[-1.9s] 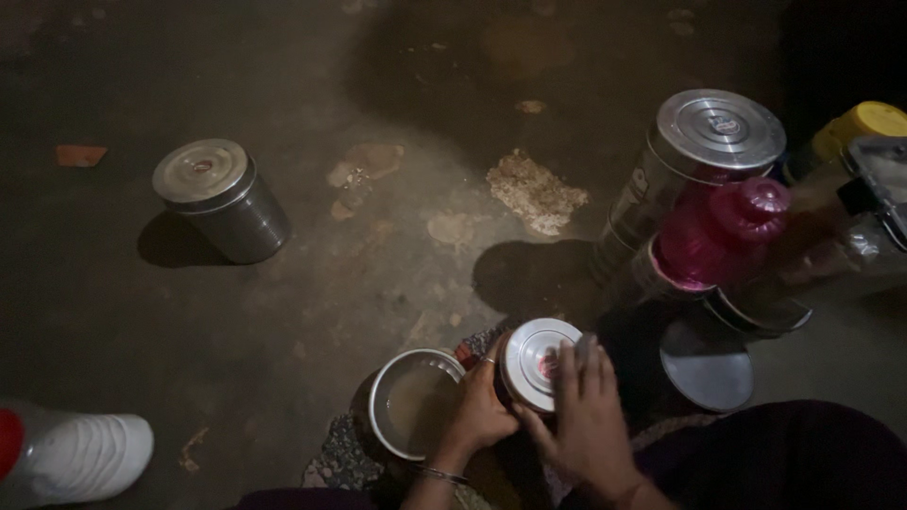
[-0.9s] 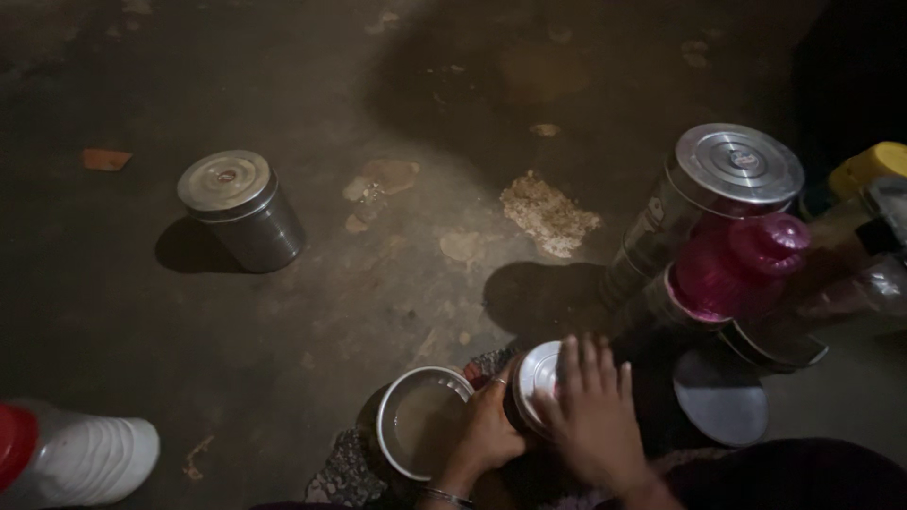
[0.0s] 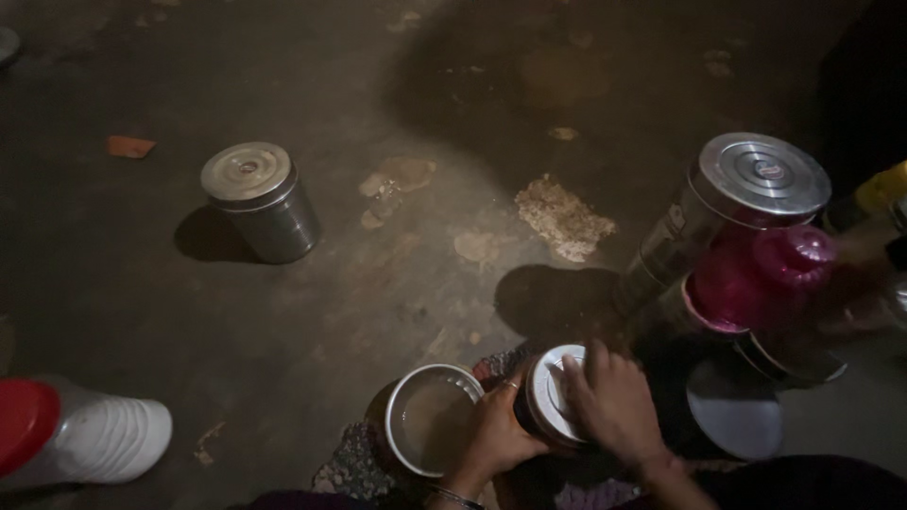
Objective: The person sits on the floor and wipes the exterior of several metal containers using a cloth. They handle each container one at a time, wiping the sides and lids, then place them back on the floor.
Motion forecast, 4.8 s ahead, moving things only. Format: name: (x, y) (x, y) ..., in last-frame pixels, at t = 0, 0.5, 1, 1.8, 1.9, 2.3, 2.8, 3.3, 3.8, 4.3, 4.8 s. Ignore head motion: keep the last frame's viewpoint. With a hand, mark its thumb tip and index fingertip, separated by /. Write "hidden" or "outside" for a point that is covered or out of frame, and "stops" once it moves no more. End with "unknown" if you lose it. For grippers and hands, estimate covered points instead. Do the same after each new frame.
blue-grey cloth: (603, 382) (600, 395) (593, 385) (645, 408) (641, 420) (641, 446) (566, 370) (579, 394) (566, 367) (597, 383) (602, 381)
left hand: (563, 442)/(536, 365) (541, 413)/(523, 364) (569, 446)/(537, 362) (591, 397)/(585, 390) (620, 426)/(604, 391) (612, 427)/(606, 431) (531, 387)/(514, 349) (569, 443)/(538, 356) (562, 441)/(537, 378) (554, 416)/(548, 359) (564, 413)/(555, 372)
right hand: (567, 380)/(575, 339) (486, 400)/(498, 343) (584, 360)/(598, 372) (682, 373)/(666, 372) (684, 380)/(667, 379) (676, 397)/(666, 382) (560, 397)/(567, 342) (554, 473)/(543, 408) (531, 404)/(532, 356) (571, 383)/(610, 355) (532, 433)/(538, 399)

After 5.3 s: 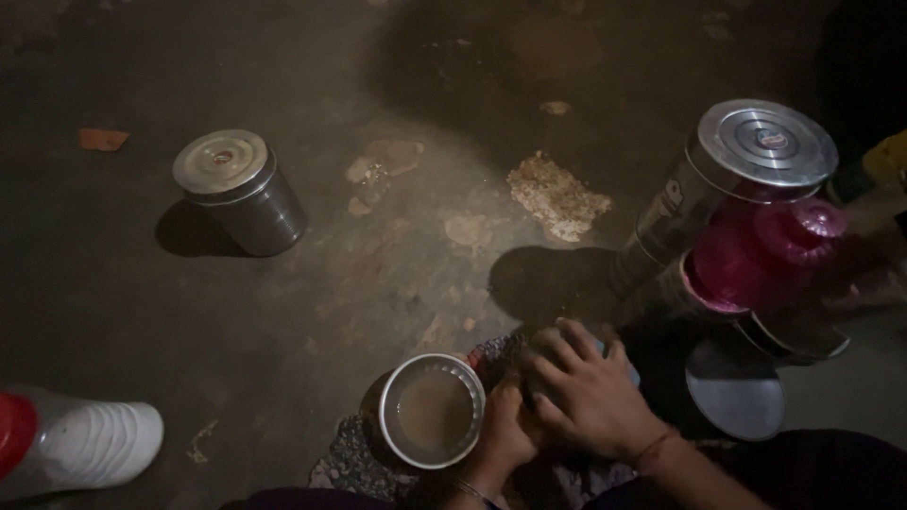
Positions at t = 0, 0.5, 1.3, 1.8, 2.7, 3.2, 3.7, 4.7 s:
small ribbed steel canister with red sticker: (564, 390) (576, 389) (573, 397) (568, 377) (557, 375) (552, 387) (557, 382) (563, 369)
blue-grey cloth: (595, 361) (572, 371) (564, 392) (564, 378) (577, 398) (587, 373) (552, 393) (564, 405)
left hand: (555, 401)/(537, 367) (567, 406)/(545, 348) (578, 425)/(566, 376) (588, 396)/(535, 330) (562, 394)/(518, 339) (545, 379)/(525, 342) (548, 384)/(525, 339) (515, 373)/(526, 341)
right hand: (540, 400)/(530, 354) (545, 392)/(569, 333) (563, 439)/(541, 366) (558, 371)/(554, 323) (593, 383)/(615, 348) (513, 353)/(530, 303) (551, 339)/(586, 295) (587, 348)/(594, 337)

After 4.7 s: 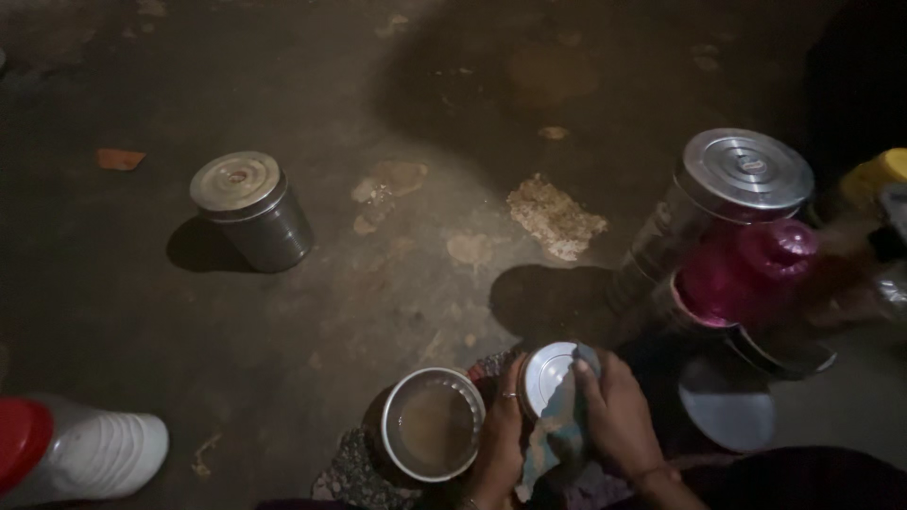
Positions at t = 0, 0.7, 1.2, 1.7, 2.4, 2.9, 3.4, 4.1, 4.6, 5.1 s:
small ribbed steel canister with red sticker: (558, 387) (551, 390) (551, 389) (551, 389) (562, 393) (557, 392) (565, 404) (520, 382) (520, 381) (512, 369)
blue-grey cloth: (560, 422) (559, 397) (551, 364) (552, 399) (594, 400) (575, 368) (613, 421) (540, 350) (582, 408) (552, 360)
left hand: (511, 390)/(522, 359) (509, 370)/(516, 348) (500, 370)/(497, 345) (516, 368)/(495, 346) (518, 365)/(528, 347) (514, 374)/(522, 352) (602, 450)/(536, 343) (555, 368)/(502, 323) (544, 355)/(487, 316) (526, 351)/(478, 316)
right hand: (581, 366)/(589, 355) (545, 356)/(563, 338) (524, 422)/(512, 370) (545, 350)/(574, 344) (596, 430)/(602, 396) (536, 404)/(550, 339) (577, 458)/(610, 395) (555, 365)/(531, 341) (556, 399)/(546, 369) (543, 357)/(530, 340)

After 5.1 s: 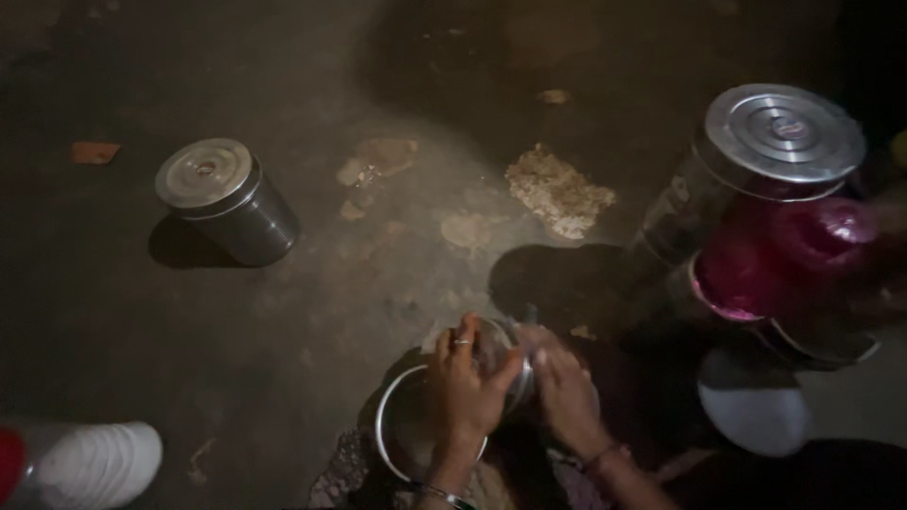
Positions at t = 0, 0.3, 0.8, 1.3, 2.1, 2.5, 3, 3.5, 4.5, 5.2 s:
small ribbed steel canister with red sticker: (507, 371) (518, 378) (543, 389) (524, 388) (581, 398) (586, 407) (565, 419) (545, 415) (545, 406) (539, 410)
blue-grey cloth: (553, 357) (598, 462) (581, 356) (584, 409) (573, 481) (599, 429) (629, 369) (574, 413) (586, 408) (560, 370)
left hand: (522, 352)/(471, 314) (553, 380)/(482, 313) (526, 399)/(476, 329) (527, 416)/(455, 330) (586, 454)/(510, 333) (606, 486)/(581, 377) (552, 468)/(568, 346) (549, 475)/(513, 340) (562, 395)/(529, 343) (563, 396)/(480, 340)
right hand: (542, 355)/(529, 335) (539, 331)/(525, 339) (605, 345)/(562, 339) (655, 345)/(574, 327) (622, 386)/(593, 374) (632, 386)/(589, 390) (643, 400)/(630, 373) (572, 431)/(554, 394) (567, 424)/(566, 390) (575, 374)/(568, 370)

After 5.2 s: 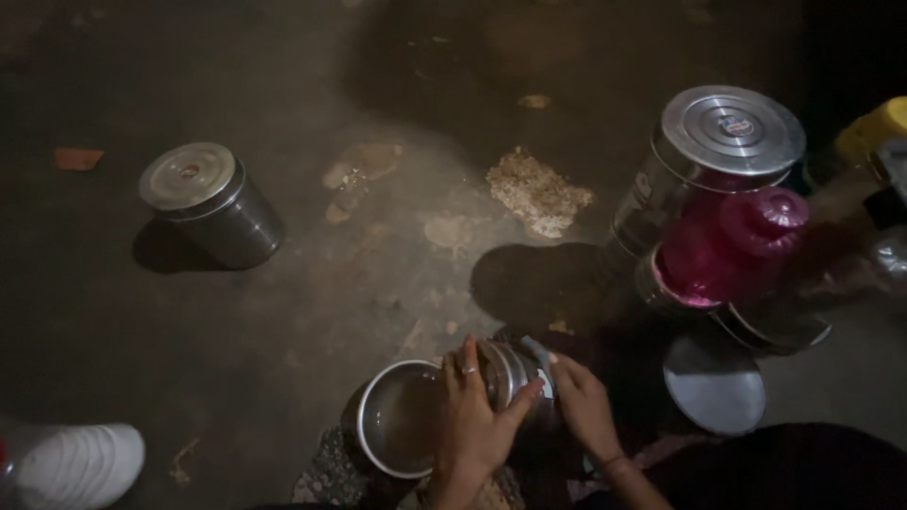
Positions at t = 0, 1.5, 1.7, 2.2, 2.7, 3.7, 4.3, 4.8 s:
small ribbed steel canister with red sticker: (519, 397) (509, 394) (518, 398) (518, 392) (514, 400) (633, 375) (785, 371) (796, 370)
blue-grey cloth: (543, 361) (536, 365) (588, 437) (552, 389) (565, 412) (598, 469) hidden hidden
left hand: (541, 382)/(464, 332) (509, 397)/(480, 337) (536, 426)/(497, 340) (532, 377)/(494, 328) (532, 394)/(500, 333) (638, 392)/(565, 282) (844, 440)/(851, 321) (842, 456)/(726, 287)
right hand: (557, 364)/(551, 361) (538, 383)/(525, 354) (541, 332)/(507, 347) (541, 422)/(554, 378) (542, 360)/(529, 355) (620, 402)/(590, 383) (696, 331)/(649, 320) (738, 366)/(657, 324)

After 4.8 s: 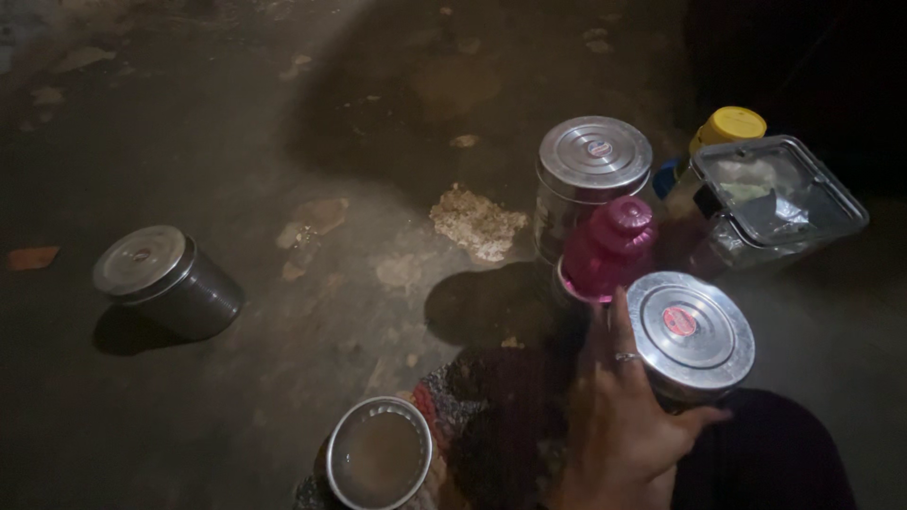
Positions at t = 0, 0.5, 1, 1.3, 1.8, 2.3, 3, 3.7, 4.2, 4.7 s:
small ribbed steel canister with red sticker: (673, 351) (603, 373) stops
blue-grey cloth: hidden hidden (529, 353) (547, 355) (605, 424) (567, 409) (545, 391) (371, 439) (391, 455) (399, 476)
steel canister with dull lid: (169, 283) (169, 283) (169, 283) (270, 256) (263, 286) (299, 309) (488, 401) (503, 375) stops
left hand: (726, 422)/(609, 287) (708, 424)/(564, 311) (368, 301)/(244, 299) (329, 275)/(200, 281) (303, 291)/(234, 267) (324, 310)/(266, 299) (496, 449)/(449, 397) (351, 440)/(349, 419) (341, 448)/(344, 418) (382, 442)/(378, 441)
right hand: (647, 355)/(584, 327) (697, 409)/(569, 335) (529, 363)/(520, 348) (542, 371)/(539, 357) (599, 432)/(600, 415) (560, 423)/(561, 405) (550, 400)/(569, 375) (400, 475)/(371, 440) (404, 459)/(394, 451) (401, 426)/(395, 431)

